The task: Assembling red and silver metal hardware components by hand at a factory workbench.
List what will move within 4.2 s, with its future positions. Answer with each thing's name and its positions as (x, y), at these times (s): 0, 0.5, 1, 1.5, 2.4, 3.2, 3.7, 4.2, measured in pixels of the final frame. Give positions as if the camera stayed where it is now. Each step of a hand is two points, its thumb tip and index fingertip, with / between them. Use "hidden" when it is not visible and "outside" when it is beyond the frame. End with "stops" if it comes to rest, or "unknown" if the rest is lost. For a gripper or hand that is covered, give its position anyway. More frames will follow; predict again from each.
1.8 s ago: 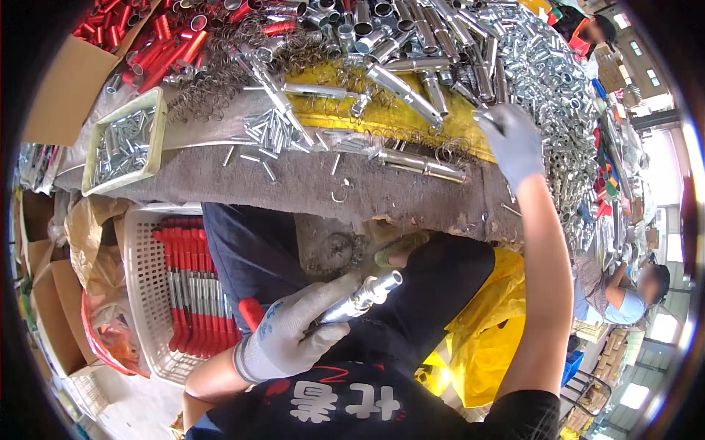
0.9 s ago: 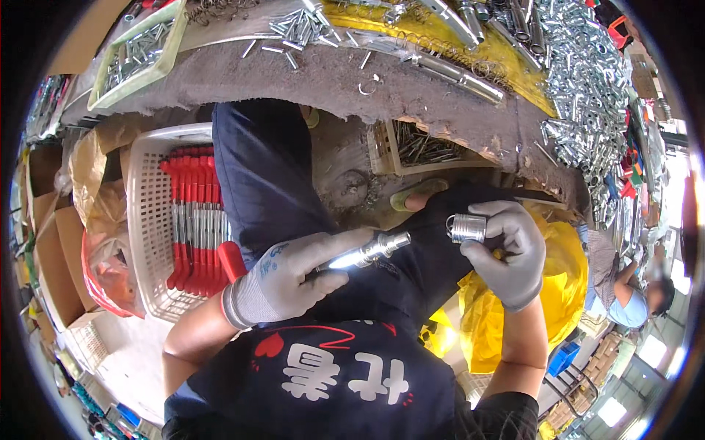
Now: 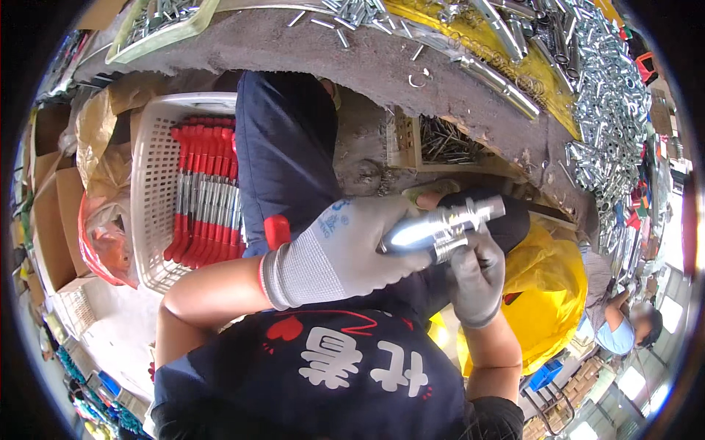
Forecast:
chrome tool with red handle: (397, 239) (378, 258) (370, 251) (373, 248) (393, 242) (301, 179) (414, 220) (406, 218)
short ribbed silver collar: (449, 246) (433, 262) (421, 252) (407, 250) (433, 248) (235, 120) hidden hidden
left hand: (412, 259)/(408, 223) (378, 277)/(382, 237) (373, 273)/(387, 230) (376, 264)/(393, 226) (390, 257)/(412, 226) (213, 87)/(236, 84) (396, 186)/(404, 189) (386, 179)/(395, 184)
right hand: (458, 246)/(441, 239) (439, 277)/(438, 254) (428, 257)/(442, 222) (417, 261)/(423, 234) (435, 241)/(428, 230) (393, 270)/(379, 239) (424, 242)/(428, 226) (410, 233)/(415, 221)

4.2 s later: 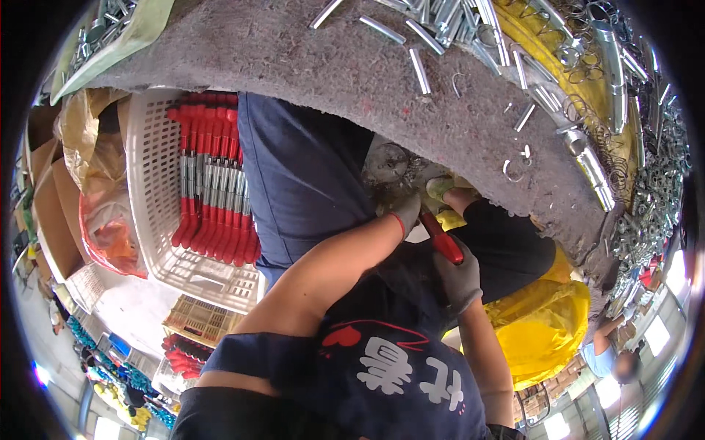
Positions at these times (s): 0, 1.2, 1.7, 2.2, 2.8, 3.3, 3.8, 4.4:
chrome tool with red handle: (433, 229) (443, 233) (200, 172) (256, 164) (254, 176) (247, 172) hidden hidden
long stepped chrome tube: (489, 20) (489, 20) (489, 20) (489, 20) (489, 20) (504, 21) (524, 24) (631, 219)
left hand: (417, 178)/(425, 182) (436, 225)/(441, 204) (195, 162)/(198, 161) (277, 176)/(243, 155) (273, 176)/(244, 160) (270, 145)/(245, 126) (224, 167)/(147, 138) (570, 37)/(577, 16)
right hand: (436, 253)/(444, 237) (432, 246)/(424, 235) (507, 54)/(507, 23) (556, 71)/(545, 38) (556, 67)/(550, 40) (516, 38)/(532, 11) (616, 123)/(601, 62) (617, 258)/(609, 232)

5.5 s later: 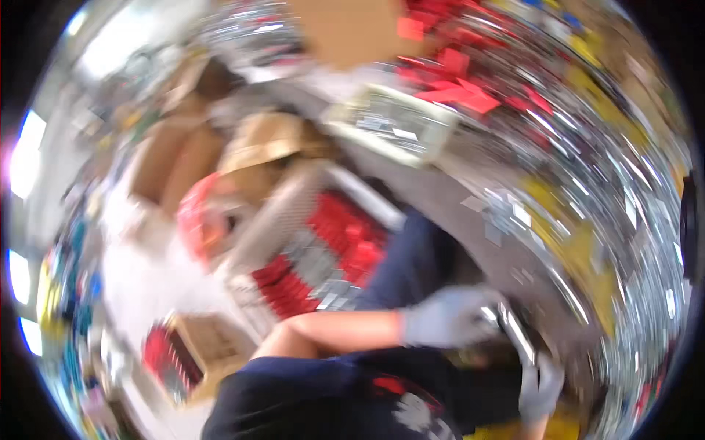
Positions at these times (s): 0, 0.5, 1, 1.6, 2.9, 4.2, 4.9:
long stepped chrome tube: (515, 333) hidden hidden (491, 321) (449, 364) (447, 353) (431, 371)
chrome tube with sleeve: (565, 294) (565, 294) (565, 294) (565, 294) (597, 292) (582, 289) (582, 289)
left hand: (492, 329)/(502, 308) (492, 323)/(479, 313) (457, 279)/(470, 284) (466, 279)/(480, 290) (440, 379)/(446, 378) (456, 339)/(461, 338) (448, 352)/(453, 353)

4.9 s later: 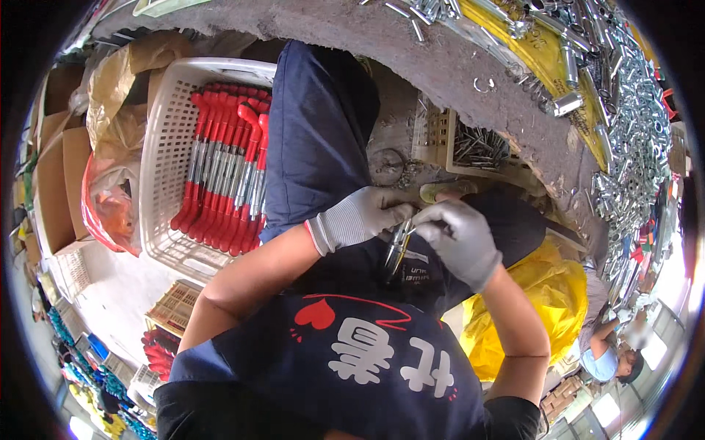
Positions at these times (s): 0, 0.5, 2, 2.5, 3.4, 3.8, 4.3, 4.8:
long stepped chrome tube: (398, 247) (402, 240) (423, 225) (449, 230) (463, 183) (426, 195) (436, 218) (471, 253)
red sleeve with white lettering: hidden hidden (551, 61) (522, 230) (497, 182) (456, 185) (471, 218) (488, 260)
dark coil spring: hidden hidden hidden hidden hidden hidden (543, 223) (534, 286)
left hand: (410, 212)/(415, 208) (414, 223)/(423, 194) (418, 223)/(426, 230) (441, 249)/(442, 214) (493, 211)/(490, 178) (450, 221)/(445, 201) (455, 244)/(446, 223) (479, 271)/(487, 253)
right hand: (423, 227)/(420, 222) (401, 235)/(418, 227) (551, 95)/(556, 76) (509, 245)/(571, 189) (572, 155)/(573, 134) (595, 146)/(599, 136) (570, 231)/(571, 215) (541, 314)/(540, 297)

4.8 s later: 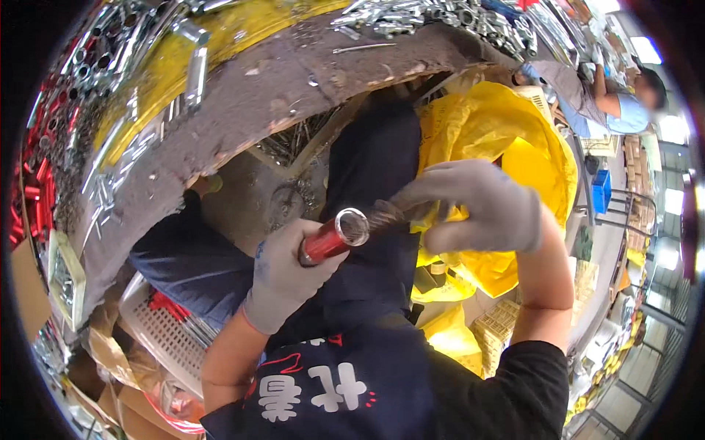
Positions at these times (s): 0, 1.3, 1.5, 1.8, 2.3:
long stepped chrome tube: (305, 256) (250, 309) (247, 330) (245, 349) (228, 351)
red sleeve with white lettering: (334, 236) (270, 288) (268, 313) (266, 338) (247, 339)
dark coil spring: (386, 216) (304, 261) (279, 303) hidden hidden
red curved plastic handle: hidden (417, 221) (302, 286) (253, 334) (245, 337)
left hand: (339, 253)/(323, 236) (272, 303)/(254, 295) (264, 329)/(246, 318) (267, 366)/(257, 349) (245, 366)/(233, 352)
right hand: (427, 232)/(420, 207) (419, 249)/(407, 197) (322, 312)/(278, 275) (261, 325)/(237, 344) (261, 324)/(222, 339)

